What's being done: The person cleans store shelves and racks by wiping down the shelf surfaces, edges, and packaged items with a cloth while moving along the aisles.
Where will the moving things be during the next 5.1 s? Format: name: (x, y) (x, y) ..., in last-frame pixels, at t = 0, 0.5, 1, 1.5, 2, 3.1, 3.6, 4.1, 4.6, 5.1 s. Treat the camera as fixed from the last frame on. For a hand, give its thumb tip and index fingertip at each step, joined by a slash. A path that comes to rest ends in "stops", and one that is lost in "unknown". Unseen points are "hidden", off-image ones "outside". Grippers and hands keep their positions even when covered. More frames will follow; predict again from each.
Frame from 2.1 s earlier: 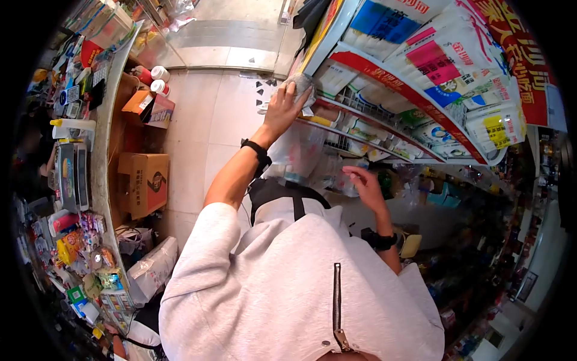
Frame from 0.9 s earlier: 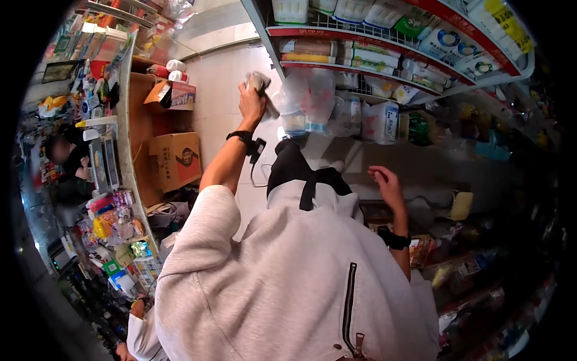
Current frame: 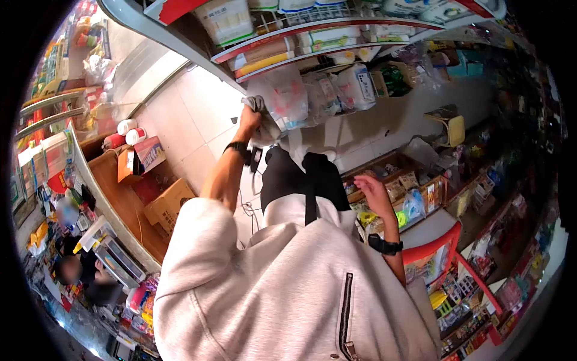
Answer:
gray cleaning cloth: (261, 116) (359, 162) (419, 188) (423, 189) (406, 187) (416, 174) (444, 174) (448, 187) (449, 199) (463, 192)
slim white handheld device: hidden hidden hidden hidden hidden (381, 120) (412, 122) (433, 138) (438, 155) hidden
left hand: (263, 110)/(256, 101) (362, 165)/(360, 144) (420, 177)/(419, 166) (363, 113)/(360, 98) (371, 100)/(360, 87) (381, 119)/(379, 114) (413, 119)/(407, 118) (436, 135)/(429, 136) (437, 161)/(435, 156) (454, 142)/(456, 142)
right hand: (360, 182)/(355, 179) (373, 175)/(372, 160) (425, 195)/(421, 186) (430, 197)/(427, 194) (413, 193)/(409, 197) (419, 183)/(418, 185) (445, 184)/(444, 183) (448, 197)/(447, 195) (448, 206)/(448, 203) (462, 198)/(461, 197)

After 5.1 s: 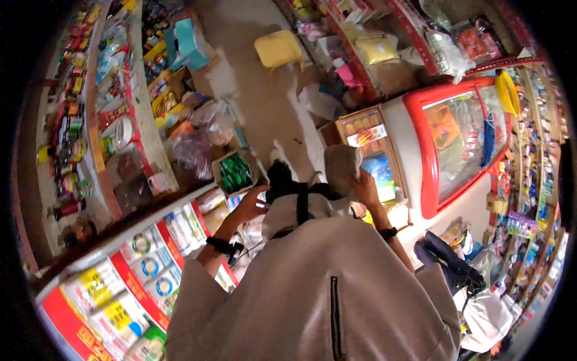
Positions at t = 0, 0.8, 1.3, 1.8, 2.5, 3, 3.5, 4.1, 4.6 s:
gray cleaning cloth: (342, 167) (285, 120) (293, 44) outside outside outside (428, 68) (419, 51) (411, 38)
left hand: (269, 213)/(271, 189) (241, 170)/(244, 168) (186, 103)/(191, 107) outside outside outside outside outside outside
right hand: (349, 177)/(350, 168) (294, 130)/(300, 116) (293, 51)/(300, 47) outside outside outside (416, 63)/(427, 73) (409, 51)/(419, 58) (400, 36)/(413, 44)

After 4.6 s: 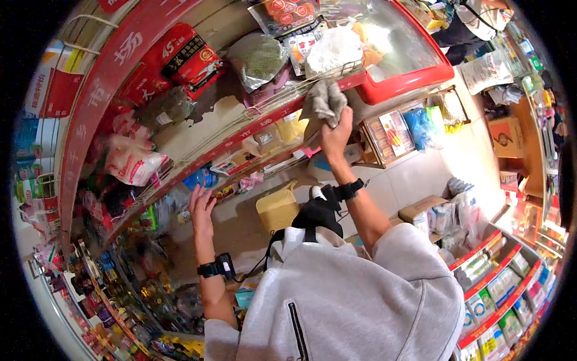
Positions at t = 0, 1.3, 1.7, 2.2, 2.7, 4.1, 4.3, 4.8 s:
gray cleaning cloth: (324, 106) (170, 196) (160, 203) (165, 204) (163, 214) (128, 233) (125, 235) (124, 236)
left hand: (201, 194)/(198, 185) (163, 233)/(166, 222) (158, 243)/(162, 233) (159, 273)/(161, 264) (139, 248)/(142, 243) (116, 244)/(118, 236) (114, 246)/(116, 239) (109, 248)/(112, 241)
right hand: (325, 121)/(336, 106) (175, 205)/(173, 190) (170, 210)/(162, 193) (173, 210)/(169, 195) (168, 224)/(165, 208) (132, 238)/(126, 227) (129, 240)/(124, 231) (127, 239)/(123, 234)

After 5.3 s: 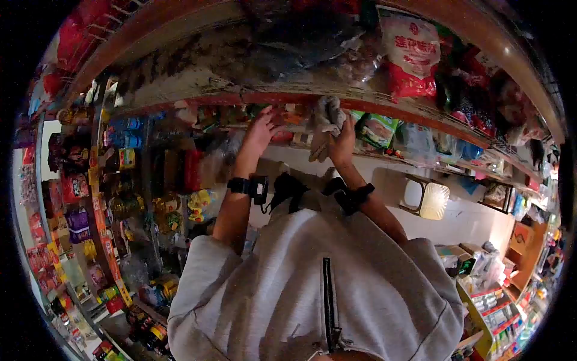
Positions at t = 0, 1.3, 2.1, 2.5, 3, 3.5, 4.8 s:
gray cleaning cloth: (327, 119) (265, 123) (253, 112) (289, 154) (272, 139) (227, 123) (124, 125)
left hand: (268, 113)/(272, 106) (215, 128)/(226, 126) (229, 132)/(235, 133) (236, 132)/(239, 132) (274, 156)/(281, 147) (229, 127)/(219, 114) (123, 121)/(115, 122)
right hand: (329, 128)/(341, 112) (268, 133)/(270, 113) (262, 124)/(263, 106) (293, 163)/(297, 149) (261, 163)/(279, 141) (267, 166)/(267, 150) (224, 137)/(221, 130)

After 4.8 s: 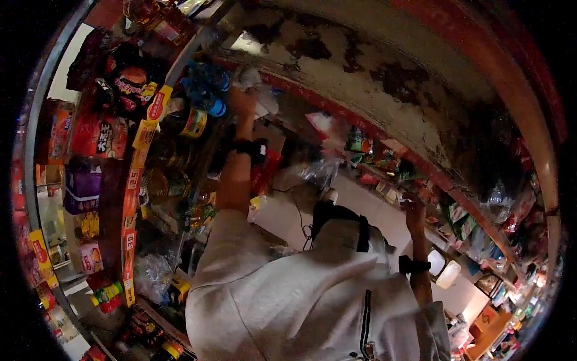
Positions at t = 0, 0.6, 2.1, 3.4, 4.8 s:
gray cleaning cloth: (253, 88) (206, 77) outside (537, 204) (550, 249)
left hand: (257, 82)/(237, 74) (216, 72)/(194, 73) outside (525, 199)/(555, 200) unknown
right hand: (406, 203)/(404, 193) (410, 206)/(408, 199) (405, 216)/(403, 207) (425, 238)/(423, 233) (524, 271)/(546, 259)

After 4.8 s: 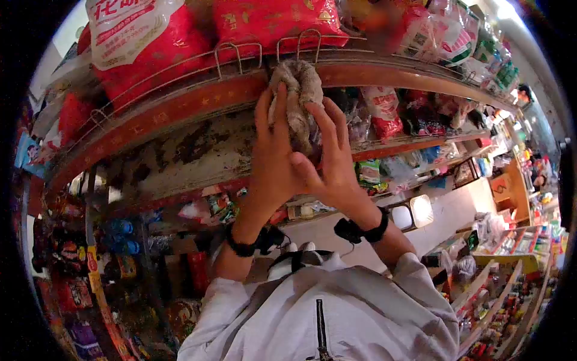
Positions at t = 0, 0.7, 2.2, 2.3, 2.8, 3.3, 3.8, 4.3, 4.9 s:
gray cleaning cloth: (298, 97) (352, 98) (456, 103) (464, 102) (479, 107) (489, 111) (496, 110) (499, 111) (498, 124)
left hand: (310, 143)/(285, 83) (274, 140)/(279, 107) (376, 139)/(380, 128) (385, 145)/(389, 134) (398, 151)/(396, 141) (424, 156)/(418, 151) (487, 143)/(488, 135) (482, 148)/(482, 140) (466, 156)/(468, 151)
right hand: (294, 157)/(310, 106) (356, 106)/(373, 74) (457, 107)/(470, 95) (463, 108)/(476, 97) (480, 109)/(490, 100) (490, 113)/(498, 107) (493, 116)/(501, 107) (497, 117)/(504, 108) (502, 114)/(506, 107)

